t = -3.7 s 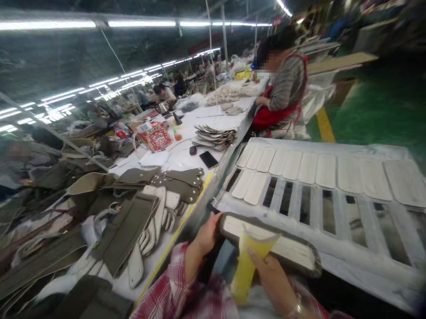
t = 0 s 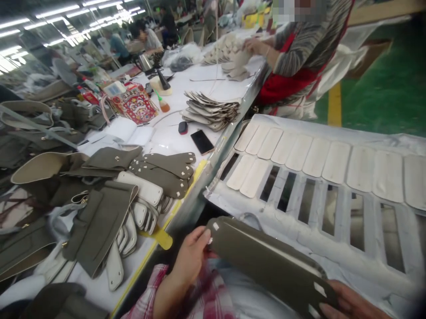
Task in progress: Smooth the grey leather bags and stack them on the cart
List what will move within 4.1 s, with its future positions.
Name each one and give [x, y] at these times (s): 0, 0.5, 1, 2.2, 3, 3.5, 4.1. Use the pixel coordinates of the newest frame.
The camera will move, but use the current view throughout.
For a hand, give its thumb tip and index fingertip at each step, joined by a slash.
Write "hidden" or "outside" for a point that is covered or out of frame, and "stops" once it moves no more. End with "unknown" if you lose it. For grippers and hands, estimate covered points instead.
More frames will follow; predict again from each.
grey leather bag: [273, 248] [263, 268] [265, 275] hidden hidden hidden hidden
grey studded leather base panel: [268, 265] [270, 256] [269, 256] [268, 259] [267, 256] [267, 257] [267, 261]
left hand: [209, 232]/[213, 237] [215, 228]/[210, 236] [217, 229]/[210, 237] [322, 315]/[331, 275] [326, 312]/[332, 274] [317, 312]/[324, 298] [320, 314]/[332, 289]

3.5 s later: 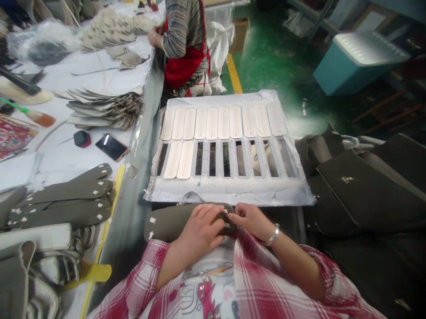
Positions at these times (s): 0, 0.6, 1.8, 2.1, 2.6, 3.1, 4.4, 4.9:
grey studded leather base panel: [186, 222] [189, 224] [178, 222] [177, 219] [176, 223] [176, 222] [170, 227] [178, 223]
left hand: [221, 236]/[223, 225] [227, 235]/[228, 215] [138, 228]/[137, 234] [138, 225]/[137, 232] [138, 225]/[137, 232] [137, 226]/[140, 215] [159, 241]/[156, 212] [172, 240]/[168, 211]
right hand: [228, 215]/[239, 219] [231, 216]/[241, 218] [155, 242]/[147, 212] [152, 240]/[147, 212] [150, 239]/[147, 212] [151, 242]/[146, 210] [183, 240]/[174, 212] [184, 236]/[182, 208]

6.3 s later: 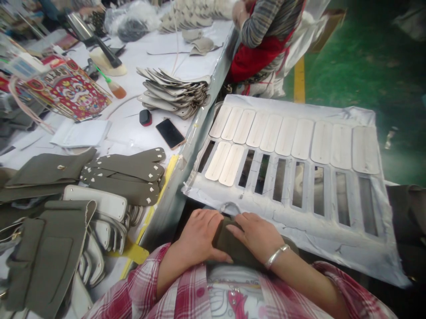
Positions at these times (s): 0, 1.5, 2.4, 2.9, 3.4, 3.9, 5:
grey leather bag: hidden hidden hidden hidden hidden [231, 218] [234, 275]
grey studded leather base panel: [234, 241] [231, 249] [238, 246] [236, 244] [235, 242] [235, 243] [236, 253]
left hand: [235, 266]/[223, 222] [215, 262]/[207, 219] [225, 270]/[224, 225] [227, 263]/[225, 225] [226, 260]/[224, 223] [227, 265]/[224, 224] [224, 271]/[232, 235]
right hand: [230, 227]/[238, 228] [242, 272]/[245, 235] [247, 270]/[243, 231] [236, 263]/[234, 227] [234, 260]/[227, 225] [237, 264]/[238, 228] [243, 271]/[239, 234]

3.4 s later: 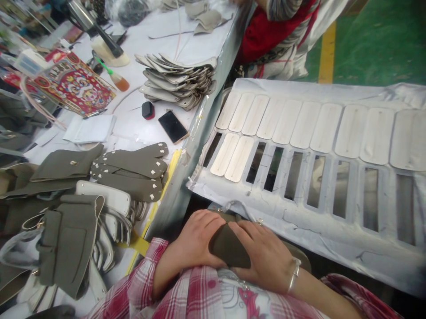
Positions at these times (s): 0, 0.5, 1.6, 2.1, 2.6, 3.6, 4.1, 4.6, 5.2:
grey leather bag: hidden [234, 220] [234, 280] [236, 283] [235, 281] [229, 284] [227, 279] hidden hidden
grey studded leather base panel: [236, 245] [237, 247] [237, 258] [239, 259] [237, 256] [238, 259] [237, 255] [239, 258] [235, 259]
left hand: [226, 265]/[226, 225] [227, 270]/[226, 226] [224, 275]/[234, 239] [224, 273]/[234, 240] [224, 273]/[234, 238] [199, 282]/[193, 215] [199, 250]/[196, 218] [188, 236]/[192, 216] [185, 240]/[194, 216]
right hand: [235, 264]/[229, 227] [239, 269]/[242, 231] [244, 276]/[242, 238] [249, 277]/[242, 236] [237, 276]/[244, 234] [214, 260]/[227, 226] [214, 234]/[221, 226] [208, 246]/[207, 219] [195, 251]/[202, 221]

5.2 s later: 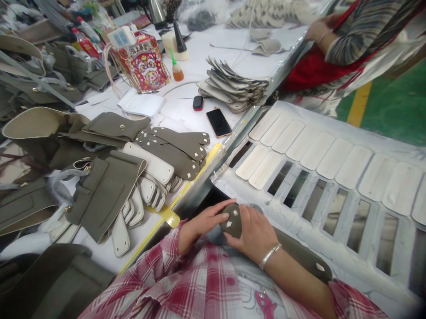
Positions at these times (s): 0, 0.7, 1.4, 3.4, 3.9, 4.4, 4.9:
grey leather bag: hidden hidden [274, 278] hidden [214, 231] [187, 256] [209, 293]
grey studded leather base panel: [274, 246] [278, 247] [278, 256] hidden [192, 183] [150, 211] [177, 279]
left hand: [229, 217]/[236, 202] [231, 218]/[238, 203] [245, 227]/[247, 212] unknown
right hand: [228, 232]/[237, 209] [236, 248]/[246, 210] [337, 290]/[317, 260] unknown

